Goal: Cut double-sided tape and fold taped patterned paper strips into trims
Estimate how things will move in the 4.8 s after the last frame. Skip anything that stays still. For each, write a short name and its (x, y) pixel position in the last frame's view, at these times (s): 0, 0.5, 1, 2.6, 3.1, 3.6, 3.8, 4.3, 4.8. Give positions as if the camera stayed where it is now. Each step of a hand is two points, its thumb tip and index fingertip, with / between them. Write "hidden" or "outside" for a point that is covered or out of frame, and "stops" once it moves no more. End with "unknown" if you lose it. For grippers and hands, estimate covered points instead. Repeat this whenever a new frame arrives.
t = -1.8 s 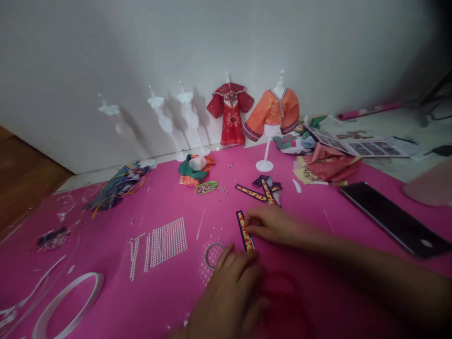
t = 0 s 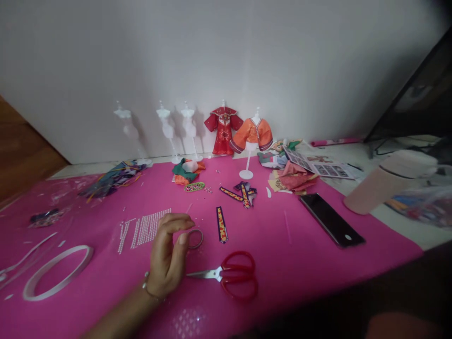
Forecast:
red-handled scissors: (230, 275) (230, 275) (228, 279) outside outside stops
small roll of double-sided tape: (194, 239) (194, 240) (188, 265) outside outside outside outside outside outside
left hand: (183, 233)/(191, 229) (197, 248)/(197, 250) (191, 273)/(187, 287) outside outside outside outside outside outside

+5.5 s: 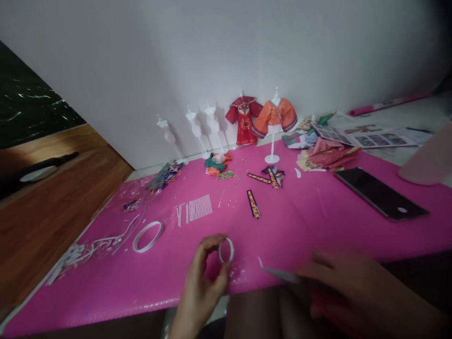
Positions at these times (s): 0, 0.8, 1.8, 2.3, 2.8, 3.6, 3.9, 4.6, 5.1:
red-handled scissors: (312, 288) (305, 291) (300, 233) (298, 216) (297, 218) (280, 202) (280, 202) hidden hidden
small roll of double-sided tape: (226, 251) (195, 235) stops
short piece of white tape: (261, 263) (257, 266) (249, 250) (262, 253) (260, 247) (264, 240) (264, 235) hidden hidden
left hand: (223, 259)/(222, 241) (247, 254)/(248, 280) (245, 255)/(248, 264) (259, 262)/(262, 268) (261, 260)/(262, 259) (266, 260)/(265, 252) (265, 258)/(266, 244) (279, 249)/(280, 242) (276, 246)/(279, 238)
right hand: (321, 294)/(290, 277) (315, 301)/(296, 290) unknown

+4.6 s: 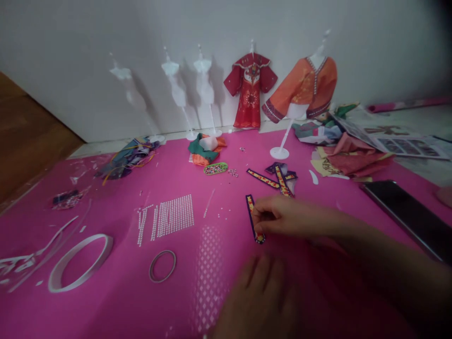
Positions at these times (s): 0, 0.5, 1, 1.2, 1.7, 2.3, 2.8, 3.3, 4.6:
left hand: (295, 303)/(292, 285) (289, 295)/(289, 275) (288, 294)/(289, 274) (290, 290)/(289, 272) (289, 291)/(288, 272) (289, 290)/(287, 273) (288, 288)/(287, 272) (285, 286)/(284, 269) (282, 285)/(282, 264)

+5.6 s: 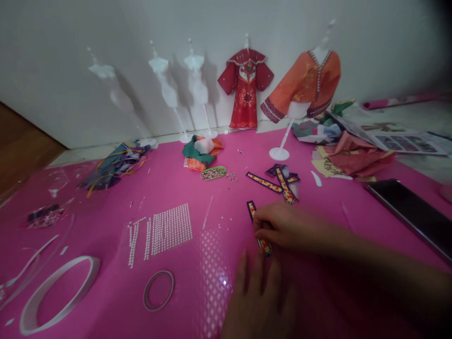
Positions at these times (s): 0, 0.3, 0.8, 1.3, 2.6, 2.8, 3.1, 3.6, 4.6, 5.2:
left hand: (294, 303)/(290, 280) (294, 303)/(290, 280) (293, 303)/(290, 279) (294, 305)/(291, 281) (292, 303)/(290, 280) (292, 300)/(289, 279) (290, 299)/(290, 280) (294, 304)/(292, 279) (289, 305)/(290, 276) (285, 300)/(288, 273)
right hand: (260, 233)/(262, 237) (260, 233)/(261, 238) (261, 233)/(262, 237) (261, 232)/(261, 237) (260, 232)/(261, 237) (261, 231)/(262, 236) (259, 229)/(260, 235) (255, 222)/(260, 228) (255, 225)/(257, 221) (268, 234)/(264, 224)

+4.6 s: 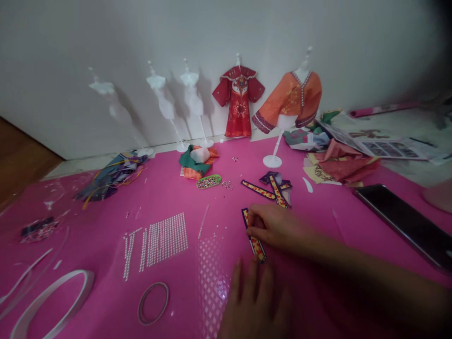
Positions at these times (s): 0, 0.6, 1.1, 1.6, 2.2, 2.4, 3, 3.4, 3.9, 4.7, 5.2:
left hand: (285, 313)/(285, 284) (281, 308)/(283, 281) (284, 317)/(284, 281) (282, 311)/(283, 282) (280, 312)/(283, 282) (279, 312)/(282, 283) (283, 318)/(282, 285) (285, 316)/(285, 289) (288, 323)/(287, 288) outside/(286, 291) (259, 291)/(266, 268)
right hand: (250, 233)/(252, 229) (263, 242)/(259, 232) (255, 238)/(256, 228) (252, 246)/(256, 231) (250, 230)/(254, 229) (258, 240)/(256, 233) (259, 245)/(254, 233) (260, 248)/(256, 236) (259, 249)/(256, 237) (255, 246)/(250, 237) (246, 241)/(248, 234)

